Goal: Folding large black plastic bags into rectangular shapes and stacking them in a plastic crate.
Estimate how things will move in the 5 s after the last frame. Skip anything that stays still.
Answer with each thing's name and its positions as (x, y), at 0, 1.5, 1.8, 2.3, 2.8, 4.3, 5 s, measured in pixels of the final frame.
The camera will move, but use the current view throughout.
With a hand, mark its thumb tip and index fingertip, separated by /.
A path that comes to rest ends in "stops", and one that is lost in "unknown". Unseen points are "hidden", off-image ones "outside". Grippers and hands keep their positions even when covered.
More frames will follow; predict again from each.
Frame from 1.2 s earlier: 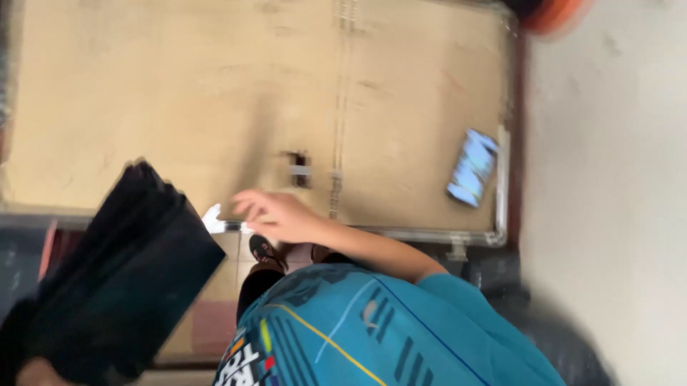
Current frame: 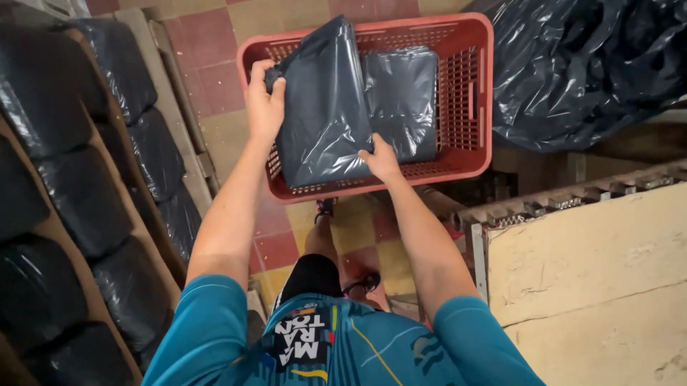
folded black plastic bag: (320, 107) hidden hidden hidden hidden (349, 154) (349, 154)
large black plastic bag: hidden hidden hidden outside outside (525, 357) (471, 336)
left hand: (278, 79)/(275, 67) outside (649, 352)/(628, 329) outside (673, 296)/(664, 285) (436, 284)/(434, 273) unknown
right hand: (360, 153)/(367, 143) outside outside outside outside outside outside

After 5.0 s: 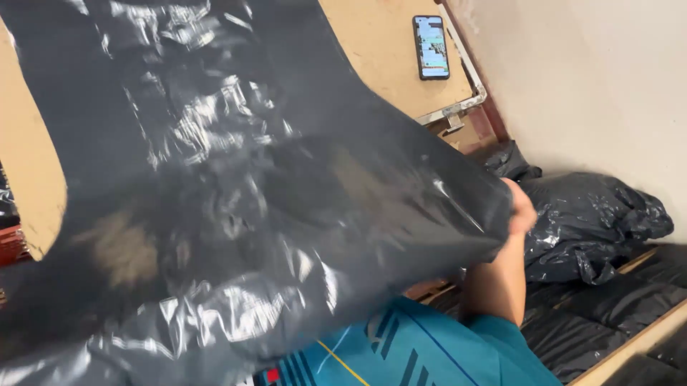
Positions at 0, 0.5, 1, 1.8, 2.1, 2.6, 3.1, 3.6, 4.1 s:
large black plastic bag: (231, 193) (187, 82) (179, 51) (192, 50) (188, 53) (197, 57) (198, 69) (204, 79) (203, 64)
right hand: (456, 202)/(456, 183) outside/(350, 5) (343, 100)/(349, 102) (349, 93)/(366, 101) (353, 90)/(361, 101) (353, 99)/(367, 108) (364, 108)/(374, 116) (345, 71)/(350, 63) (335, 41)/(342, 35)

